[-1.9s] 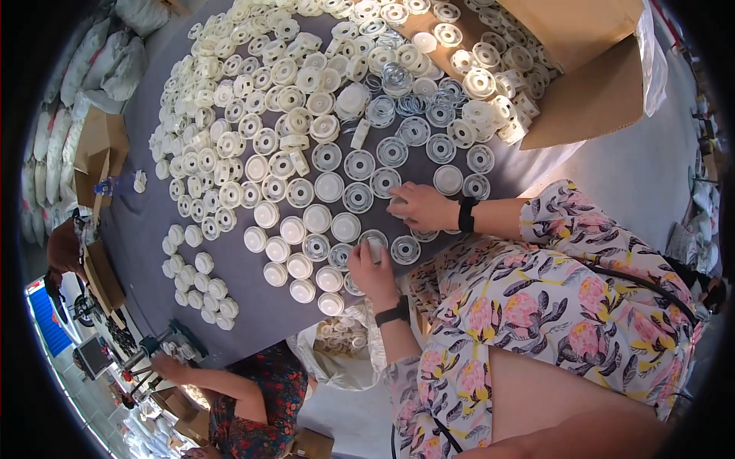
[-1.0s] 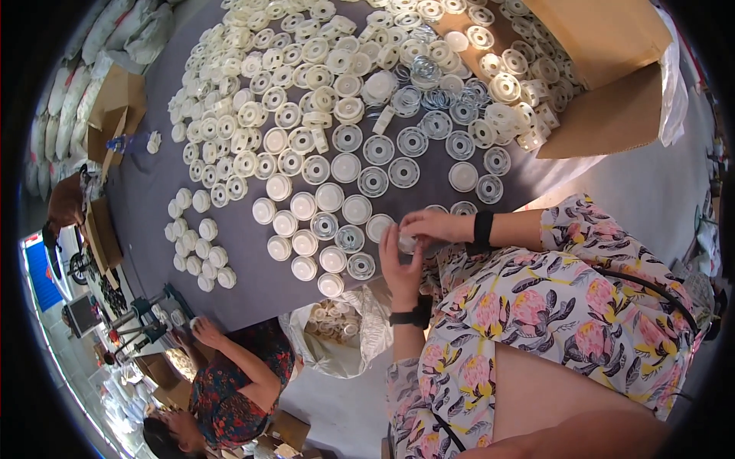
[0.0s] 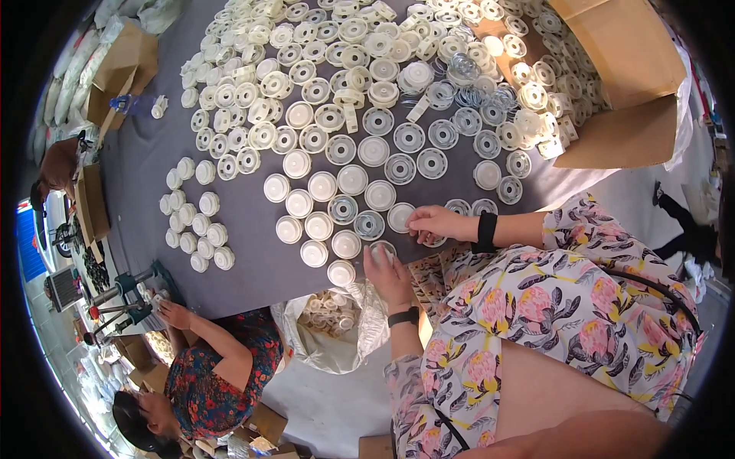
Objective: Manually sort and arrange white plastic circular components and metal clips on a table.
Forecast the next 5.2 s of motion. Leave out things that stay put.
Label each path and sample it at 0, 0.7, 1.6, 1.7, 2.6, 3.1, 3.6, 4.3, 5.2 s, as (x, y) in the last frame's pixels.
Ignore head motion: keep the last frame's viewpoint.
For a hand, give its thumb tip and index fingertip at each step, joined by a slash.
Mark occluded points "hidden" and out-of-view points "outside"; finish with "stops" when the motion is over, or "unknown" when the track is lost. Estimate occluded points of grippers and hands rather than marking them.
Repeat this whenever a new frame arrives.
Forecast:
white plastic lid: (381, 252) (372, 258) (339, 178) stops
white plastic lid: hidden hidden hidden hidden hidden hidden hidden (399, 63) (429, 169)
capped white plastic wheel: (341, 273) (342, 274) (260, 248) (261, 242) (258, 250) stops
capped white plastic wheel: (346, 243) (343, 245) (277, 230) (280, 225) (273, 228) stops
left hand: (396, 258)/(380, 243) (388, 253)/(356, 246) (302, 228)/(265, 235) (314, 225)/(277, 230) (346, 253)/(314, 256) (363, 227)/(330, 223) (375, 272)/(342, 270) (364, 257)/(332, 247) (436, 180)/(418, 149)
right hand: (410, 224)/(408, 228) (415, 210)/(411, 207) (455, 53)/(448, 37) (453, 48)/(447, 34) (484, 62)/(476, 57) (450, 45)/(446, 19) (396, 67)/(377, 54) (408, 71)/(396, 49) (424, 140)/(417, 165)

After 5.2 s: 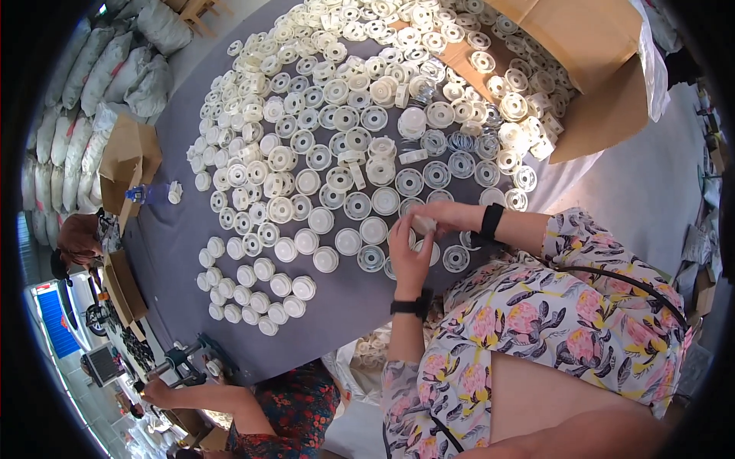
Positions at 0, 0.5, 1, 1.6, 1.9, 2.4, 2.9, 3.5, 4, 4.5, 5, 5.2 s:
white plastic lid: (430, 251) (430, 251) (430, 251) (430, 251) (419, 257) (378, 261) (300, 287) (290, 291) hidden hidden hidden hidden
white plastic lid: (348, 241) (348, 241) (348, 241) (348, 241) (348, 241) (317, 263) hidden hidden hidden hidden hidden hidden
white plastic lid: (421, 224) (371, 261) (357, 276) (352, 277) (352, 277) hidden hidden hidden hidden hidden hidden hidden
white plastic lid: hidden hidden (383, 130) (392, 268) (393, 266) hidden hidden hidden hidden hidden hidden hidden
capped white plastic wheel: (404, 237) (404, 237) (404, 237) (404, 237) (404, 237) (361, 231) (280, 263) (287, 269) hidden hidden hidden hidden
capped white plastic wheel: (373, 229) (373, 229) (373, 229) (373, 229) (373, 229) (338, 244) (269, 279) (274, 269) hidden hidden hidden hidden
capped white plastic wheel: (491, 199) (491, 199) (491, 199) (491, 199) (491, 199) (491, 199) hidden hidden hidden (485, 207) (458, 220) (424, 212)
capped white plastic wheel: hidden hidden hidden hidden hidden hidden hidden hidden (417, 263) (412, 257) (419, 254) (390, 252)
white wheel with metal spring: hidden hidden hidden hidden hidden hidden hidden hidden (444, 273) (441, 267) (446, 263) (422, 256)
white wheel with metal spring: hidden hidden hidden hidden hidden hidden hidden hidden (495, 233) (495, 233) (470, 244) (437, 238)
white wheel with metal spring: hidden hidden hidden hidden hidden hidden hidden hidden hidden (509, 207) (482, 226) (452, 221)
left hand: (427, 234)/(409, 213) (381, 264)/(361, 256) (380, 273)/(356, 269) (401, 274)/(380, 265) (410, 271)/(378, 262) (387, 274)/(345, 248) (317, 296)/(281, 283) (306, 306)/(268, 314) (408, 217)/(393, 199) (436, 271)/(402, 255) (467, 260)/(428, 247) (439, 253)/(398, 248)
right hand: (413, 203)/(411, 220) (402, 177)/(398, 171) (391, 142)/(387, 135) (421, 255)/(416, 249) (435, 263)/(410, 247) (398, 271)/(360, 247) (319, 293)/(283, 277) (325, 265)/(297, 242) (445, 207)/(431, 185) (512, 229)/(496, 202) (481, 243)/(466, 205) (448, 243)/(429, 205)

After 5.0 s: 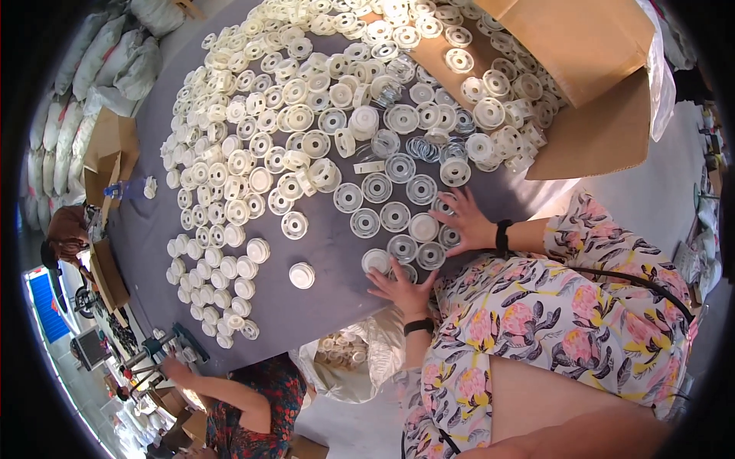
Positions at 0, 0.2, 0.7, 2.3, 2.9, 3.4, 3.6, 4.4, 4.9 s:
capped white plastic wheel: (424, 227) (386, 218) (301, 251) stops
capped white plastic wheel: (376, 263) (345, 259) (280, 300) (289, 295) stops
white wheel with metal spring: (403, 274) (377, 265) (307, 306) (319, 297) stops
white wheel with metal spring: (431, 256) (393, 247) (312, 279) (323, 270) stops
white wheel with metal spring: (450, 235) (415, 229) (332, 252) (339, 250) stops
white plastic lid: hidden hidden hidden hidden hidden hidden hidden (358, 265) (352, 279)
handful of white plastic lids: hidden hidden hidden hidden hidden (322, 365) (345, 285) (371, 187) (371, 187)
left hand: (433, 271)/(388, 255) (402, 262)/(356, 254) (336, 299)/(298, 303) (374, 337)/(361, 339) (375, 336)/(359, 343) (293, 379)/(274, 391) (364, 297)/(315, 294) (365, 263)/(359, 262) (369, 280)/(348, 269)
right hand: (449, 253)/(432, 212) (412, 252)/(390, 210) (339, 261)/(312, 227) (344, 258)/(325, 226) (356, 247)/(338, 211) (352, 274)/(336, 246) (359, 253)/(351, 251) (404, 219)/(405, 224) (411, 203)/(413, 213)

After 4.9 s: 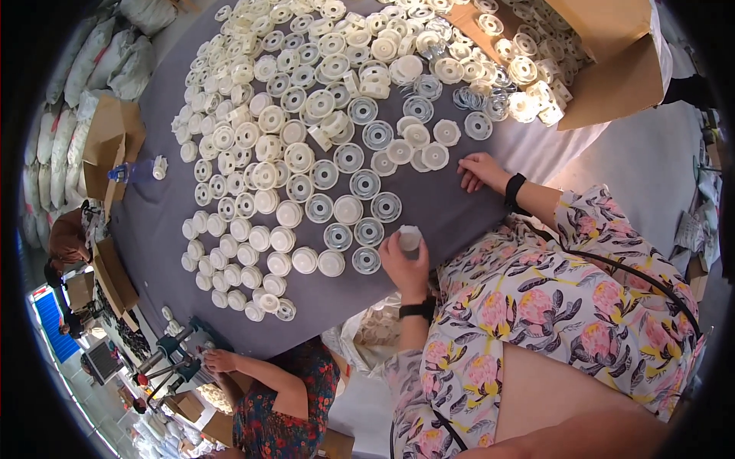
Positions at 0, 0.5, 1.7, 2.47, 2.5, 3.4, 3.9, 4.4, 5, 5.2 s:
white plastic lid: (409, 239) (373, 256) stops
white plastic lid: (434, 155) (434, 155) (439, 201) hidden hidden (393, 203) stops
white plastic lid: (399, 151) (399, 151) (399, 151) (401, 149) (396, 152) (372, 236) stops
white plastic lid: (382, 163) (382, 163) (382, 163) (382, 163) (382, 163) (382, 163) (382, 163) (338, 237) stops
left hand: (419, 243)/(396, 232) (386, 251)/(366, 245) (441, 213)/(427, 191) (406, 167)/(398, 149) (404, 169)/(396, 151) (383, 240)/(362, 230) (399, 189)/(386, 172) (327, 243)/(324, 235) (373, 215)/(360, 202) (426, 176)/(419, 159)

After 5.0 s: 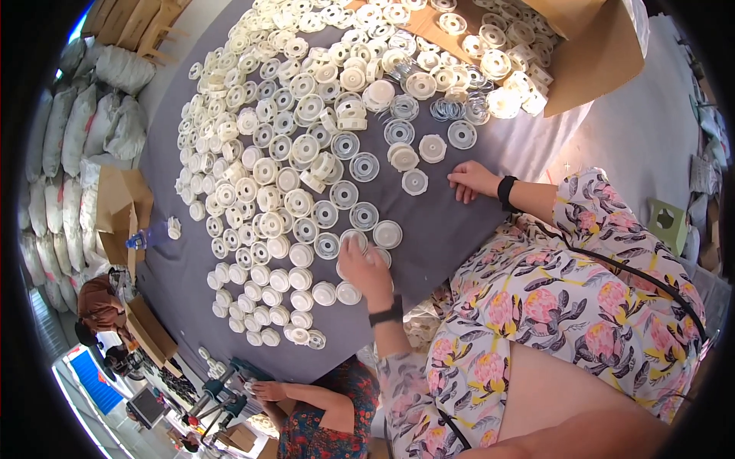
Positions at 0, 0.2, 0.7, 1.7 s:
white plastic lid: (415, 181) (409, 187) (322, 250) (326, 252)
white plastic lid: (404, 158) (404, 158) (404, 158) (410, 173)
left hand: (373, 246)/(358, 236) (415, 197)/(405, 182) (318, 251)/(311, 248) (411, 190)/(397, 178)

